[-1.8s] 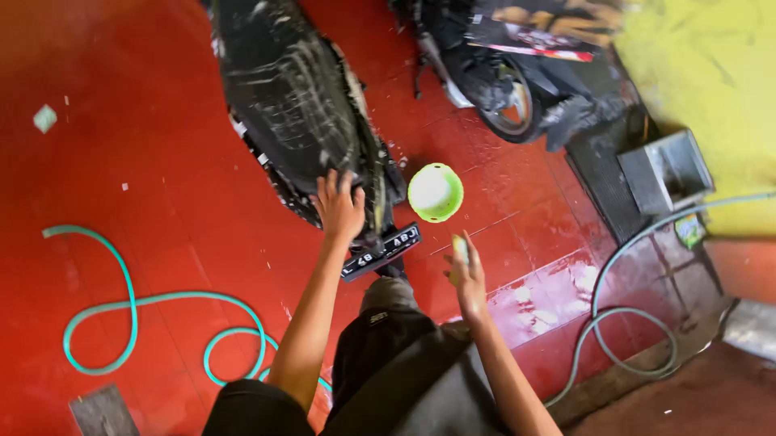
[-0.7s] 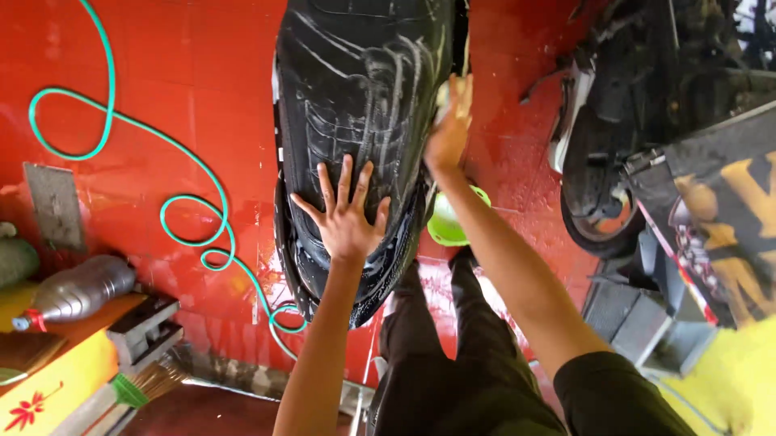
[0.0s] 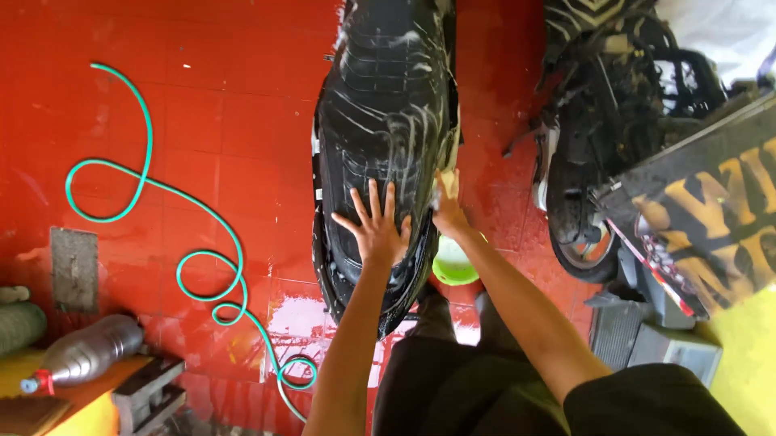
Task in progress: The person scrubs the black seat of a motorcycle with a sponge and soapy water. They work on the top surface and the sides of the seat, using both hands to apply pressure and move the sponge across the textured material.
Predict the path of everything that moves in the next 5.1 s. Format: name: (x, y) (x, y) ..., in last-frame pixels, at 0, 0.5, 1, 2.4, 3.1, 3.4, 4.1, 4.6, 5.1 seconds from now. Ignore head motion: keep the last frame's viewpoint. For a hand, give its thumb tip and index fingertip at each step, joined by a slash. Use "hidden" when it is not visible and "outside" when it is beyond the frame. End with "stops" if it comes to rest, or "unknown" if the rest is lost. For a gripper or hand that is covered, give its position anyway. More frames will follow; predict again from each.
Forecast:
yellow sponge: (447, 184) (461, 161) (470, 158) (459, 38) (445, 31) (392, 2) (425, 30) (438, 107) (451, 102)
left hand: (407, 220)/(391, 184) (442, 127)/(422, 89) (440, 99)/(427, 56) (445, 94)/(437, 53) (448, 82)/(434, 60) (448, 80)/(434, 58) (447, 77)/(432, 54) (445, 81)/(431, 54) (445, 85)/(435, 48)
right hand: (438, 214)/(436, 168) (453, 191)/(451, 147) (463, 167)/(456, 149) (464, 31)/(456, 36) (447, 27)/(443, 24) outside/(382, 8) (429, 29)/(436, 47) (438, 113)/(433, 98) (447, 105)/(448, 98)

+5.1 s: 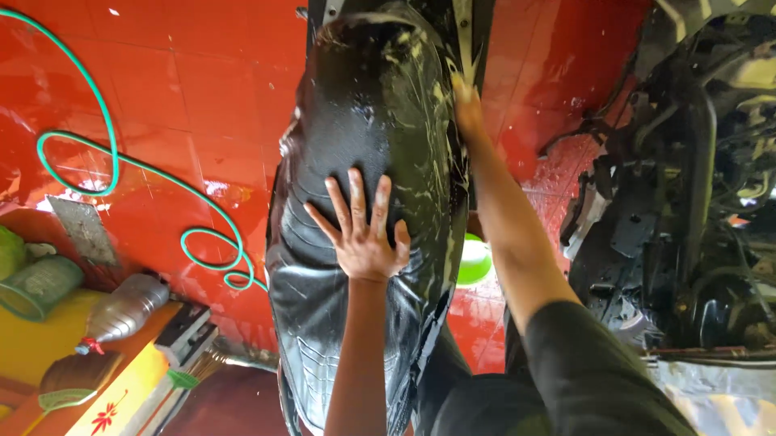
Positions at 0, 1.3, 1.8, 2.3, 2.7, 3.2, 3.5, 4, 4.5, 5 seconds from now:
yellow sponge: (458, 85) (507, 136) (467, 124) (448, 77) (464, 127) (457, 67) (467, 116) (473, 130) (466, 112) (472, 226)
left hand: (400, 223)/(387, 178) (398, 212)/(385, 165) (396, 208)/(382, 162) (405, 196)/(381, 154) (407, 201)/(389, 160) (407, 199)/(387, 159) (407, 201)/(395, 154) (408, 200)/(397, 154) (412, 192)/(400, 148) (411, 199)/(402, 155)
right hand: (451, 92)/(457, 72) (513, 128)/(498, 124) (480, 134)/(465, 103) (458, 91)/(445, 73) (470, 169)/(474, 136) (460, 67)/(451, 58) (470, 127)/(470, 99) (481, 147)/(477, 136) (456, 140)/(461, 102) (450, 250)/(464, 205)

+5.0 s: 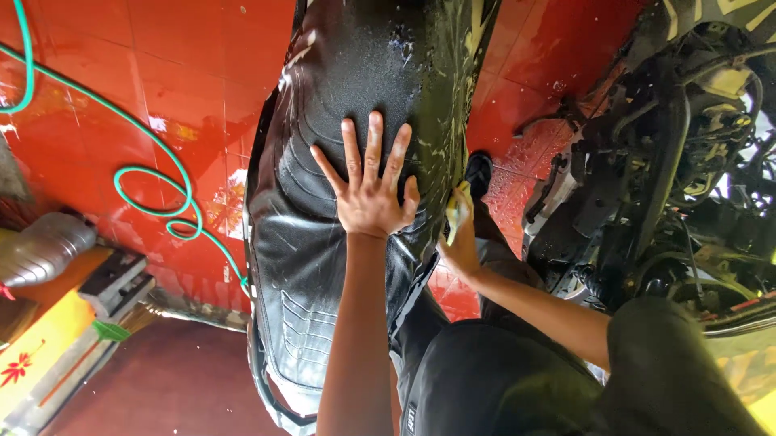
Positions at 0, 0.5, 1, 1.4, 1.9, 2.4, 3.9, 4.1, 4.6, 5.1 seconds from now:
yellow sponge: (458, 208) (468, 112) (467, 177) (476, 139) (425, 274) (455, 135) (461, 115) (470, 127) (429, 287) (449, 238)
right hand: (434, 230)/(454, 187) (444, 140)/(473, 91) (424, 217)/(465, 155) (437, 176)/(475, 114) (411, 286)/(417, 262) (455, 141)/(455, 115) (460, 120)/(468, 96) (465, 137)/(475, 110) (418, 300)/(434, 281) (439, 241)/(464, 214)

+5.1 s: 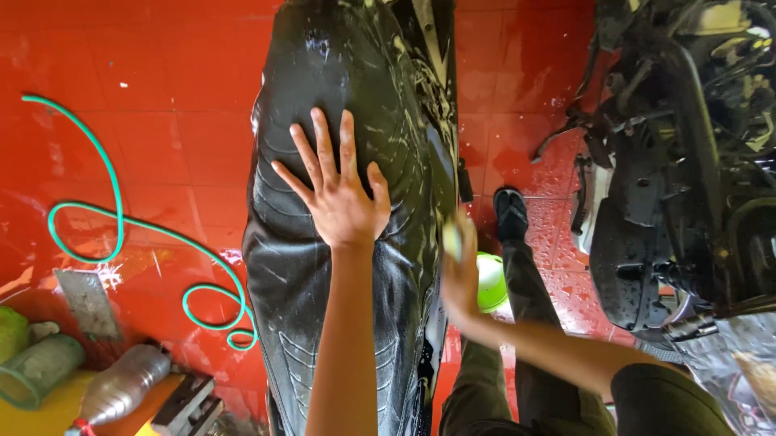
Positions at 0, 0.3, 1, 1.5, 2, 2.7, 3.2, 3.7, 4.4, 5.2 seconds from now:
yellow sponge: (452, 240) (434, 124) (453, 227) (437, 117) (460, 205) (452, 166) (450, 308) (463, 279) (464, 152) (454, 150)
right hand: (440, 243)/(462, 211) (436, 137)/(434, 107) (433, 245)/(448, 211) (435, 125)/(432, 109) (456, 227)/(462, 189) (452, 182)/(448, 148) (442, 317)/(467, 274) (454, 299)/(470, 258) (462, 167)/(467, 138) (452, 166)/(455, 136)

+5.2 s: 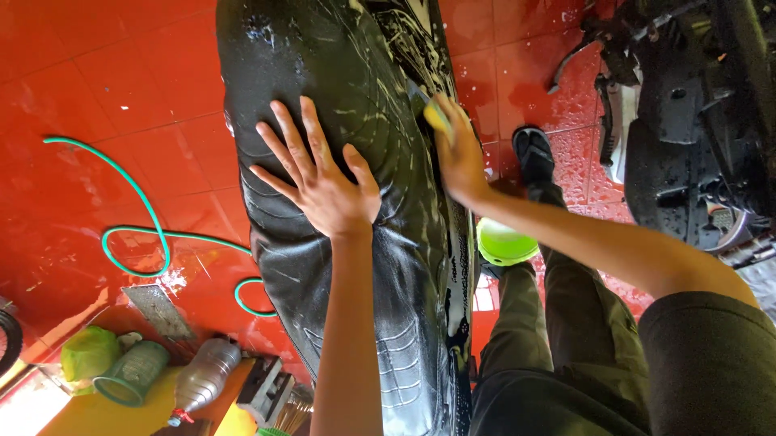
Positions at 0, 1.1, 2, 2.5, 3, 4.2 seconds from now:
yellow sponge: (436, 116) (456, 169) (462, 272) (458, 150) (456, 114) (457, 128)
left hand: (350, 148)/(303, 101) (347, 137)/(301, 97) (346, 132)/(300, 93) (349, 137)/(304, 97) (354, 134)/(308, 95) (373, 129)/(321, 84)
right hand: (438, 134)/(434, 101) (448, 184)/(456, 147) (452, 283)/(459, 248) (445, 146)/(451, 119) (454, 121)/(450, 94) (461, 150)/(450, 106)

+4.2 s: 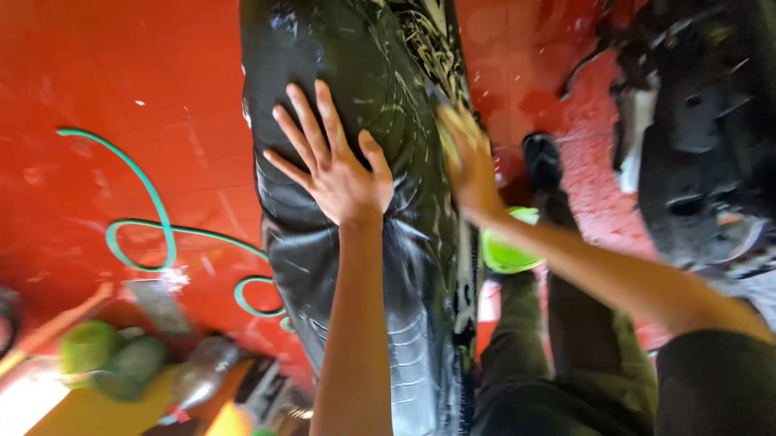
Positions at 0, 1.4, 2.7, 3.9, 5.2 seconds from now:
yellow sponge: (447, 137) (507, 233) (475, 179) (464, 109) (462, 94)
left hand: (365, 132)/(316, 88) (424, 95)/(359, 56) (425, 95)/(363, 54) (428, 91)/(365, 55) (431, 94)/(374, 53)
right hand: (451, 158)/(440, 116) (491, 236)/(508, 199) (477, 202)/(468, 156) (473, 135)/(463, 94) (466, 111)/(466, 86)

